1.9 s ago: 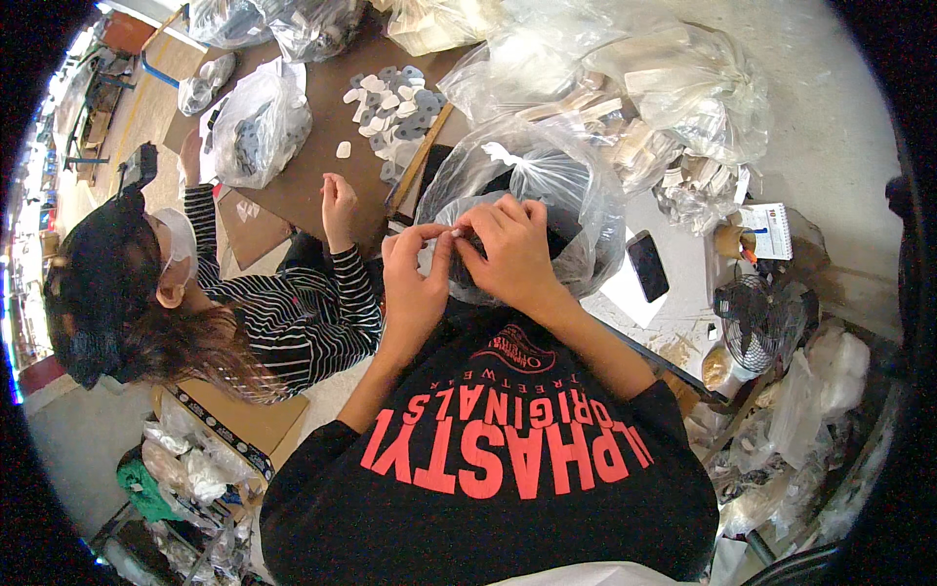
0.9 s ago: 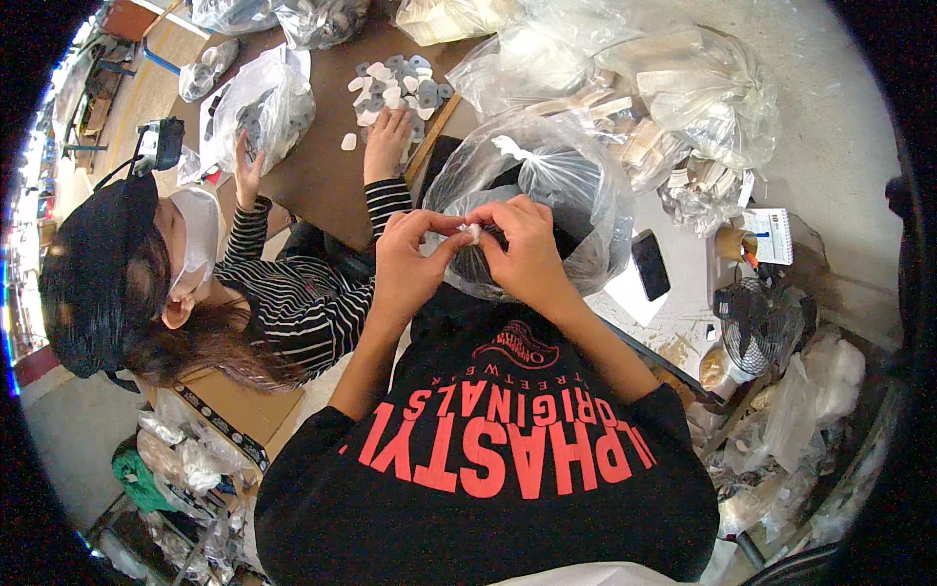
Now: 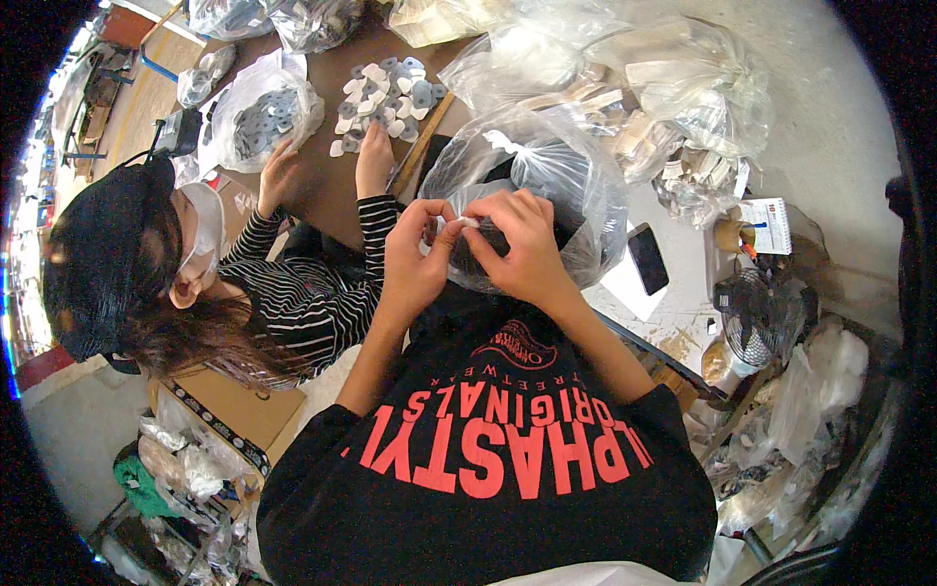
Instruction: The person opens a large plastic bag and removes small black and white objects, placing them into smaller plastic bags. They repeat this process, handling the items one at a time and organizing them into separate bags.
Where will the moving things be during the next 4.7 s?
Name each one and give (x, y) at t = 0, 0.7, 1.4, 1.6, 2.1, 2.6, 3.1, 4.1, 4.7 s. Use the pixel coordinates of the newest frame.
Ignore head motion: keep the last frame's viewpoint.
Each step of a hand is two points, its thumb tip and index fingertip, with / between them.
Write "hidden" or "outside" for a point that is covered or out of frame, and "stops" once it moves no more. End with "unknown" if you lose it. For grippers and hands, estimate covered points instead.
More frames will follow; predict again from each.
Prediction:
large clear plastic bag: (533, 188) (533, 188) (533, 188) (533, 188) (533, 188) (533, 188) (523, 212) (564, 212) (541, 231)
small knotted bag of dark pieces: (468, 240) (476, 239) (479, 239) (478, 242) (479, 239) (487, 236) (508, 240) (508, 240) hidden
left hand: (459, 223)/(449, 220) (467, 231)/(460, 218) (470, 230)/(470, 217) (469, 229)/(470, 212) (468, 225)/(458, 220) (478, 220)/(467, 213) (433, 200)/(411, 190) (447, 142)/(460, 163) (591, 249)/(577, 229)
right hand: (472, 235)/(472, 215) (479, 232)/(481, 211) (486, 225)/(493, 212) (483, 227)/(489, 213) (476, 234)/(479, 216) (475, 242)/(477, 212) (557, 222)/(593, 187) (696, 253)/(708, 240) (608, 238)/(612, 193)

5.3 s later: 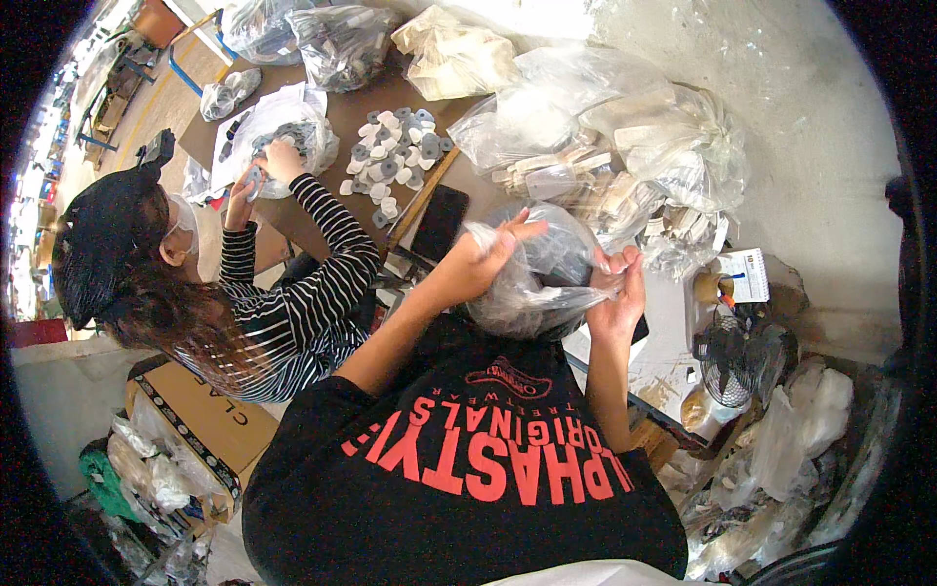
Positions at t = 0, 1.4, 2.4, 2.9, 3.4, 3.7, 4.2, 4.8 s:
large clear plastic bag: (542, 275) (526, 280) (524, 273) (534, 297) (525, 284) stops
left hand: (516, 237)/(535, 218) (544, 253)/(541, 218) (545, 210)/(546, 228) (562, 272)/(548, 282) (575, 278)/(572, 267) (569, 251)/(568, 257) (562, 236)/(565, 224) (571, 265)/(574, 245)
right hand: (643, 256)/(624, 258) (546, 249)/(553, 247) (568, 268)/(574, 275) (592, 268)/(600, 286) (575, 263)/(583, 272) (579, 255)/(567, 248) (562, 246)/(556, 243) (567, 251)/(559, 251)

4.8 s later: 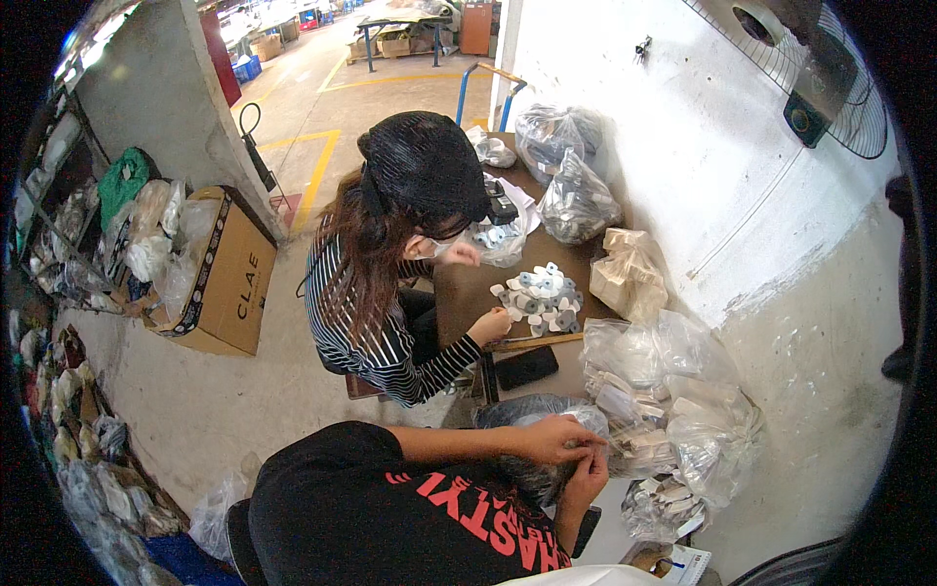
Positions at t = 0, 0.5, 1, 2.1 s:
left hand: (584, 454)/(595, 446) (579, 450)/(576, 444) (574, 453)/(573, 441) (578, 437)/(566, 436)
right hand: (587, 448)/(582, 445) (589, 456)/(586, 453) (580, 458)/(589, 457) (570, 469)/(574, 468)

